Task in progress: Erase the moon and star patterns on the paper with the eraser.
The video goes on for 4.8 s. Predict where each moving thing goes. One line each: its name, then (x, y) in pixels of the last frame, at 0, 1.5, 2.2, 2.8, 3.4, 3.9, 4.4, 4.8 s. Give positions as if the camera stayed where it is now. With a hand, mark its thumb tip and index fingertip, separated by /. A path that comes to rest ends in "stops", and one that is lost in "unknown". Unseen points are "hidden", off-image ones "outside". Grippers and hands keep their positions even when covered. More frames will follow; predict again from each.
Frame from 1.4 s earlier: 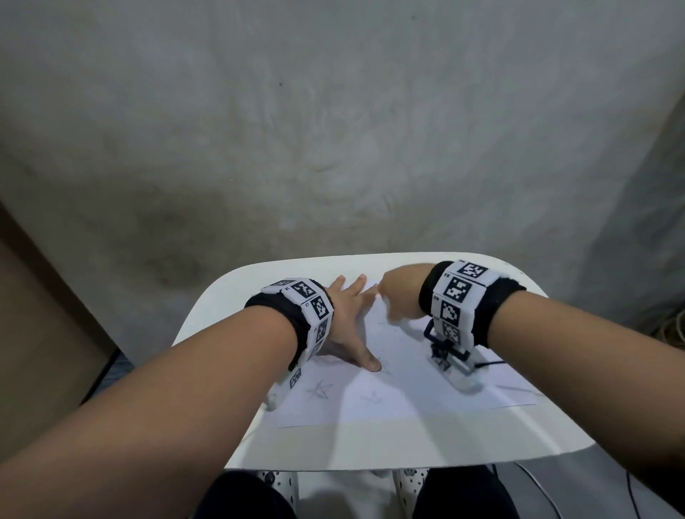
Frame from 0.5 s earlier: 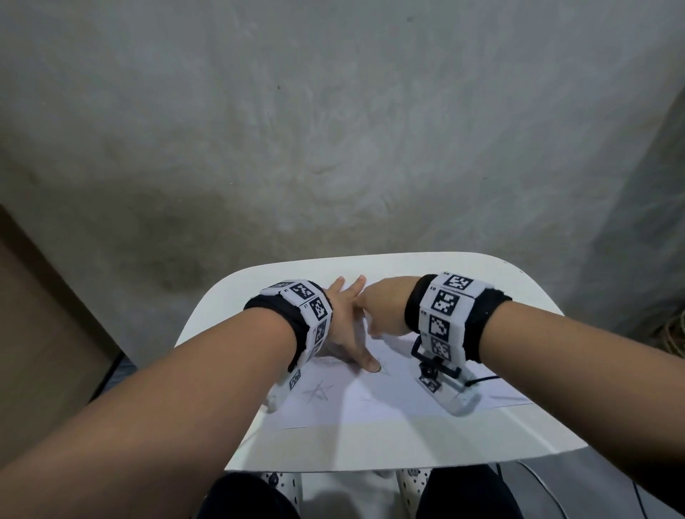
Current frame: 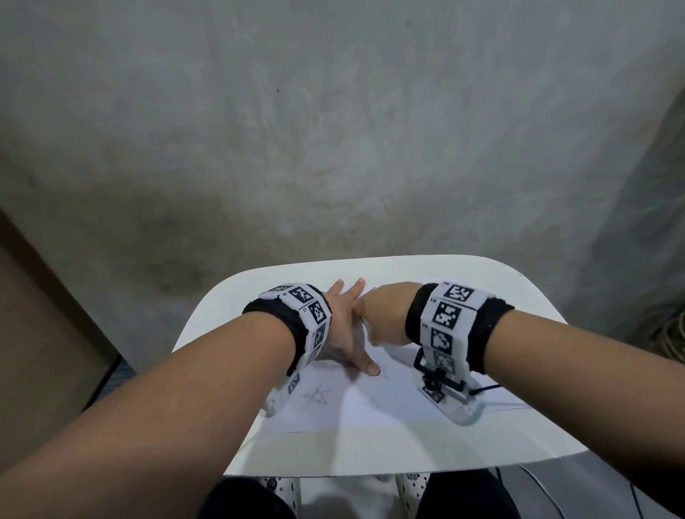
white eraser: hidden (394, 294) (382, 324) (372, 348) (386, 332) (393, 337) (398, 340) (380, 341)
white paper with moon and star drawings: (396, 367) (397, 355) (386, 348) stops
left hand: (373, 373)/(375, 288) (377, 371)/(376, 297) (359, 389)/(376, 300) stops
right hand: (375, 327)/(368, 311) (391, 287)/(389, 294) (383, 352)/(369, 335) (375, 351)/(374, 337) (382, 340)/(382, 332) (394, 345)/(392, 345) (400, 341)/(398, 344) (389, 341)/(381, 354)

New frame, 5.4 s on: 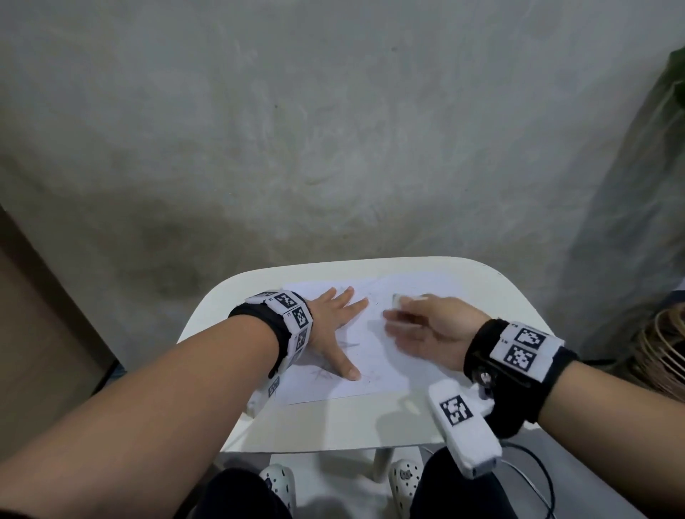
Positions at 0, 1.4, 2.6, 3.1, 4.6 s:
white eraser: (398, 302) (369, 350) (383, 362) (360, 339) (380, 354)
left hand: (350, 380)/(364, 298) (350, 391)/(371, 310) (351, 391)/(370, 320) (346, 389)/(365, 313) (332, 382)/(348, 294)
right hand: (395, 302)/(398, 305) (370, 350)/(364, 347) (381, 365)/(376, 355) (361, 342)/(354, 339) (387, 346)/(389, 357)

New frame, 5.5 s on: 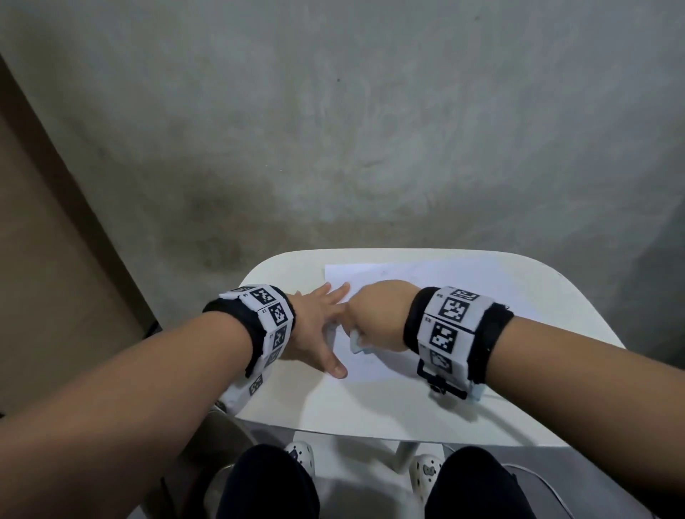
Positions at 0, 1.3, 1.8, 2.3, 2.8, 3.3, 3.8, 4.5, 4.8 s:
white eraser: (356, 341) (382, 344) (370, 331) (373, 346) (382, 348) (361, 346) (371, 361) (347, 342) (391, 281)
right hand: (367, 338)/(372, 344) (386, 339)/(393, 339) (372, 330)/(379, 330) (366, 342)/(362, 332) (380, 346)/(395, 344) (363, 349)/(373, 344) (363, 357)/(363, 350) (346, 343)/(344, 334) (383, 290)/(389, 294)

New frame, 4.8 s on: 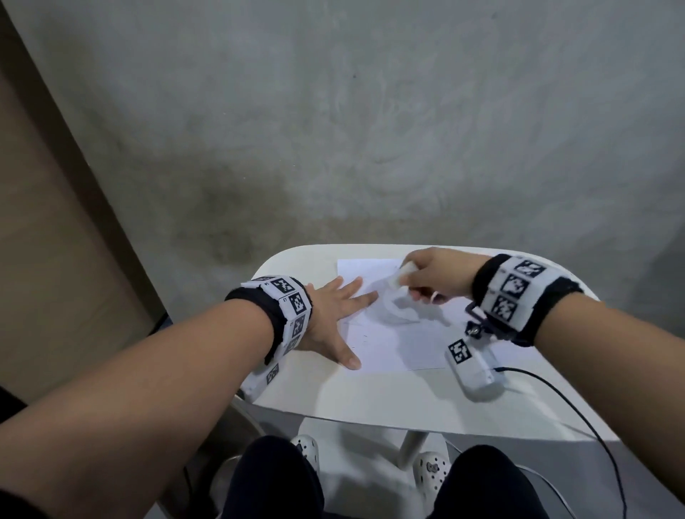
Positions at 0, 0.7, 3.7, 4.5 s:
white eraser: (404, 275) (431, 295) hidden (352, 306)
left hand: (354, 368)/(375, 291) (396, 415)/(409, 334) (351, 358)/(357, 283) (352, 356)/(359, 286)
right hand: (396, 285)/(402, 288) (433, 291)/(434, 303) unknown

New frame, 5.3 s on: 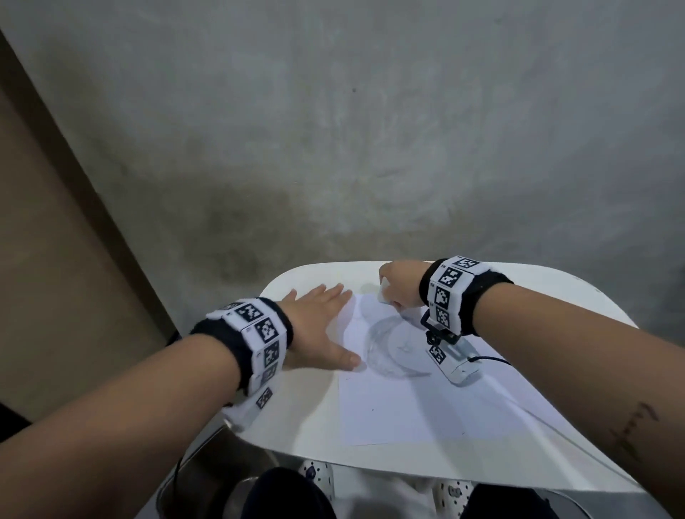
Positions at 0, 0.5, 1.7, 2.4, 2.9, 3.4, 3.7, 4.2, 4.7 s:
white eraser: (384, 290) (376, 302) (358, 310) (354, 311) (351, 320) (450, 301) (451, 300) (430, 305) (427, 305)
left hand: (361, 364)/(349, 290) (356, 372)/(353, 294) (356, 374)/(354, 299) (357, 373)/(352, 301) (357, 371)/(353, 302) (359, 371)/(352, 293) (424, 355)/(403, 283) (420, 371)/(412, 291) (420, 371)/(414, 290)
right hand: (394, 292)/(390, 289) (380, 304)/(378, 299) (367, 317)/(372, 316) (369, 322)/(366, 315) (358, 323)/(353, 310) (450, 302)/(463, 316) (449, 302)/(459, 314) (438, 308)/(432, 302) (440, 306)/(434, 304)

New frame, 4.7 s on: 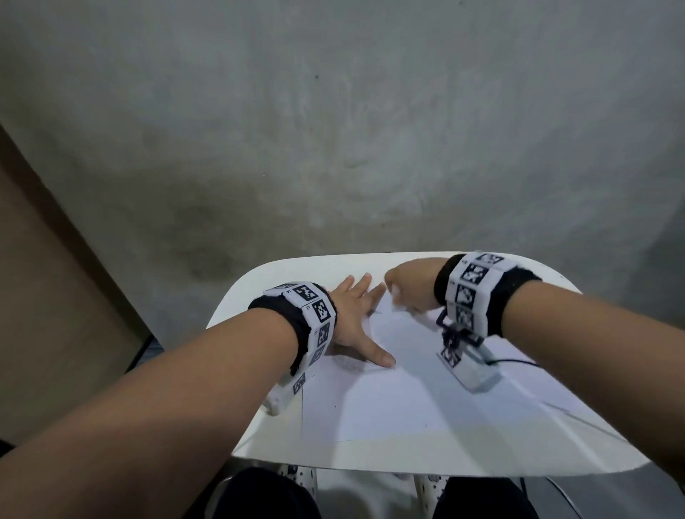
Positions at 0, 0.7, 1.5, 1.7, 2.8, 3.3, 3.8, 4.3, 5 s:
white eraser: (396, 297) (402, 302) (410, 307) (403, 269) (405, 301) (436, 286) (438, 285) (438, 285) (378, 314)
left hand: (388, 365)/(383, 283) (386, 365)/(381, 283) (385, 366)/(383, 284) (386, 366)/(382, 284) (385, 365)/(383, 283) (386, 364)/(381, 284) (434, 394)/(440, 325) (458, 426)/(464, 348) (364, 388)/(366, 296)
right hand: (408, 299)/(403, 296) (414, 305)/(412, 298) (415, 312)/(417, 305) (411, 277)/(408, 272) (418, 303)/(412, 309) (439, 290)/(444, 305) (437, 275)/(444, 290) (437, 279)/(444, 292) (374, 323)/(369, 317)

